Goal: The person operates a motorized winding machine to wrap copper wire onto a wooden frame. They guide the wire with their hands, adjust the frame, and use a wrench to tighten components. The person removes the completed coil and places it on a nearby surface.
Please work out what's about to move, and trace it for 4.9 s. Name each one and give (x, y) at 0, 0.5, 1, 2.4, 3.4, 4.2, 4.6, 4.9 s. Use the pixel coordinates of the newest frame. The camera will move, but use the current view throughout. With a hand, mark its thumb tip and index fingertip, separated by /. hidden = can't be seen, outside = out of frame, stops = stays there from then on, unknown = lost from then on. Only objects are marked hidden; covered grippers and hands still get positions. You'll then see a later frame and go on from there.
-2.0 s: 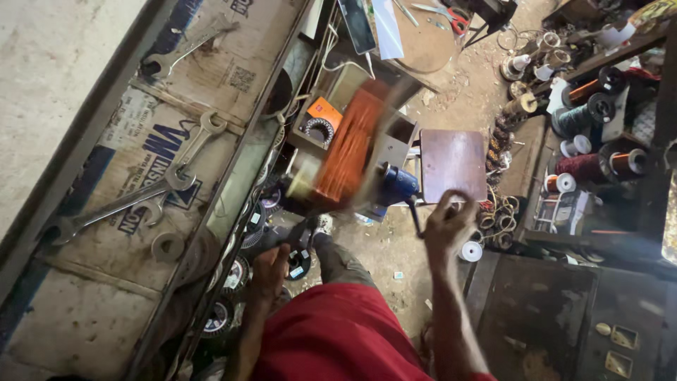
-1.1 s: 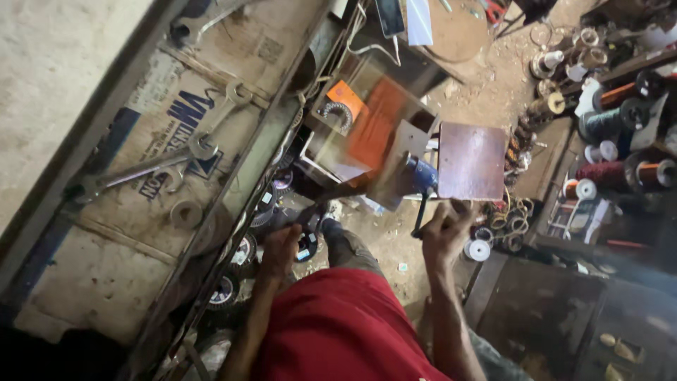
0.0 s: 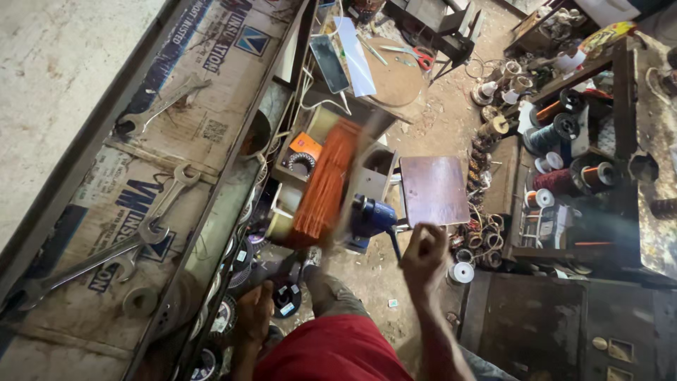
wooden winding frame with copper coil: (330, 180) (330, 193) (327, 189) (325, 195) (320, 195) (325, 183) (326, 164) (314, 166)
dark metal crank handle: (396, 246) (398, 178) (389, 258) (398, 249) hidden (383, 231) stops
left hand: (267, 284)/(267, 308) (265, 286)/(265, 309) (265, 286)/(265, 309) (265, 285)/(265, 306) (267, 276)/(270, 296) (299, 270)/(286, 264) (269, 257)/(266, 261) (227, 183)/(229, 183)
right hand: (417, 225)/(424, 222) (409, 170)/(412, 165) (419, 226)/(423, 224) (431, 218)/(435, 218) (342, 213)/(352, 201) (345, 201)/(352, 189) (343, 204)/(353, 191) (353, 148)/(347, 143)

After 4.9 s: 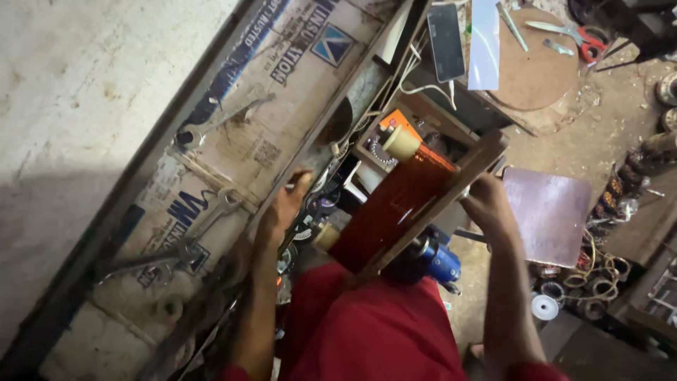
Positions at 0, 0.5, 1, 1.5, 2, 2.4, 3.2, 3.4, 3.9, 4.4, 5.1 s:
wooden winding frame with copper coil: (397, 208) (401, 213) (401, 213) (401, 213) (401, 213) (401, 213) (410, 230) (408, 230) stops
short piece of copper tie wire: hidden hidden hidden (541, 238) (477, 294) (470, 306) (443, 292) (431, 278) (403, 263) (398, 236) (396, 221)
left hand: (307, 180)/(310, 177) (314, 137)/(311, 127) (326, 133)/(326, 118) (418, 266)/(421, 252) (475, 302)/(481, 283) (473, 312)/(478, 295) (400, 228)/(397, 202) (397, 222)/(397, 197) (379, 229)/(388, 223) (391, 232)/(397, 229) (386, 213)/(390, 207)
right hand: (449, 186)/(444, 174) (333, 119)/(332, 115) (411, 124)/(413, 117) (539, 266)/(536, 255) (484, 312)/(486, 303) (467, 320)/(470, 306) (449, 308)/(449, 302) (439, 294)/(440, 291) (408, 278)/(418, 278) (408, 238)/(413, 230) (404, 237)/(408, 232)

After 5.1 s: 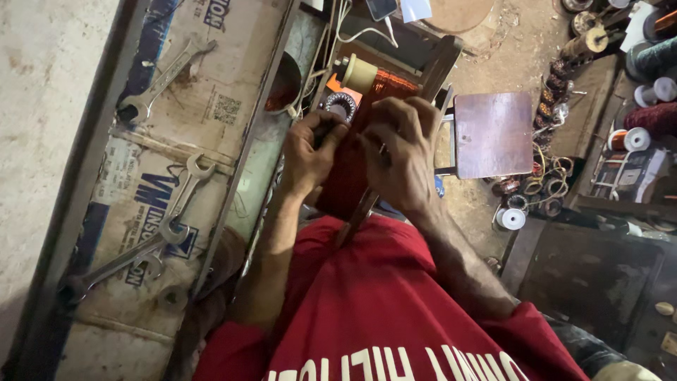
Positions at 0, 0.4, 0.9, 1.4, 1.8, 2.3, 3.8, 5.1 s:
wooden winding frame with copper coil: (365, 143) (364, 148) (378, 146) (376, 148) (382, 145) stops
dark metal crank handle: (446, 203) (446, 203) (446, 203) (446, 203) (446, 203) (446, 203) (411, 224) (447, 170)
short piece of copper tie wire: (354, 131) (365, 134) (356, 141) (364, 149) hidden hidden hidden hidden
left hand: (345, 130)/(347, 123) (351, 145)/(353, 136) (356, 152)/(356, 140) (355, 149)/(355, 142) (349, 169)/(348, 148) (324, 196)/(332, 182) (295, 266)/(300, 277) (302, 249)/(303, 260)
right hand: (365, 141)/(367, 132) (370, 125)/(370, 111) (363, 132)/(360, 121) (371, 155)/(372, 147) (393, 88)/(400, 70) (391, 64)/(387, 62) (408, 211)/(425, 194) (475, 96)/(480, 129)

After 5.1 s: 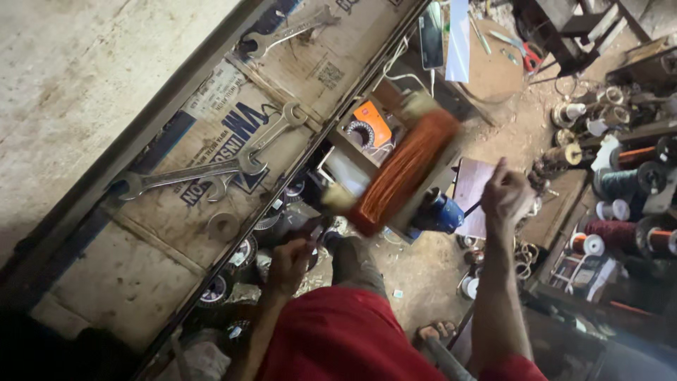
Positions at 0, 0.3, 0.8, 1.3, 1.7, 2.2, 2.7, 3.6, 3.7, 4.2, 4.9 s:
wooden winding frame with copper coil: (407, 171) (412, 161) (417, 153) (414, 169) (419, 147) (401, 164) (419, 152) (405, 159) (407, 160) stops
dark metal crank handle: (473, 208) (465, 220) (451, 240) (466, 206) (437, 240) (469, 209) (440, 244) (428, 240) (434, 245) (470, 211) (463, 236)
right hand: (504, 158)/(497, 188) (452, 194)/(452, 205) (485, 231)/(476, 232) (503, 179)/(497, 188) (448, 237)/(449, 234) (513, 175)/(513, 181) (444, 238)/(446, 236) (441, 230)/(438, 230) (453, 237)/(447, 238) (498, 182)/(489, 187) (513, 225)/(501, 218)

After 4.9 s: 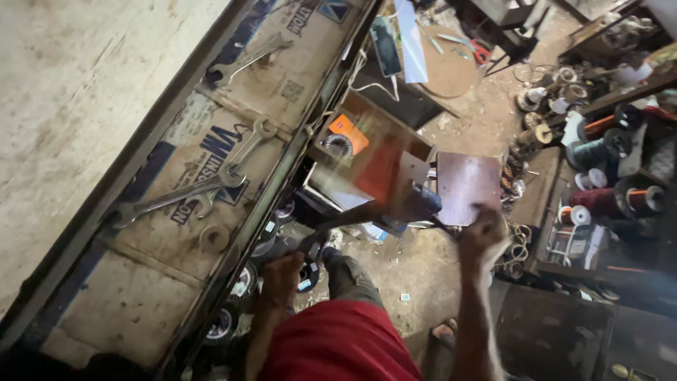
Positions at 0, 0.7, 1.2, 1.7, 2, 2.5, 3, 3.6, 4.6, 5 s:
wooden winding frame with copper coil: (381, 167) (381, 159) (372, 178) (378, 169) (371, 172) (379, 174) (375, 164) (378, 167) (389, 167) (381, 169)
dark metal crank handle: (444, 229) (422, 235) (449, 202) (425, 237) (451, 214) (417, 232) (455, 216) (418, 232) (419, 231) (447, 229)
right hand: (486, 210)/(475, 205) (432, 229)/(428, 233) (489, 163)/(481, 169) (438, 227)/(433, 229) (509, 183)/(498, 185) (407, 209)/(410, 212) (508, 185)/(495, 184) (422, 217)/(421, 215) (427, 213)/(425, 208) (500, 212)/(492, 206)

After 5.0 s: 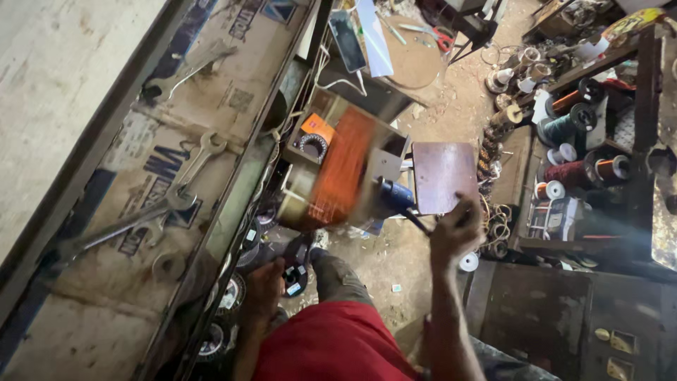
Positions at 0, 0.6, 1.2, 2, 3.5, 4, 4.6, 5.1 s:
wooden winding frame with copper coil: (344, 169) (350, 165) (345, 165) (352, 172) (346, 176) (352, 146) (348, 166) (357, 155)
dark metal crank handle: (417, 222) (422, 212) (426, 203) (412, 231) (418, 184) (404, 229) (410, 229) (415, 229)
right hand: (465, 199)/(458, 194) (401, 189)/(404, 190) (475, 167)/(468, 164) (440, 216)/(434, 214) (443, 146)/(439, 144) (418, 216)/(414, 216) (429, 154)/(426, 156) (453, 211)/(448, 206)

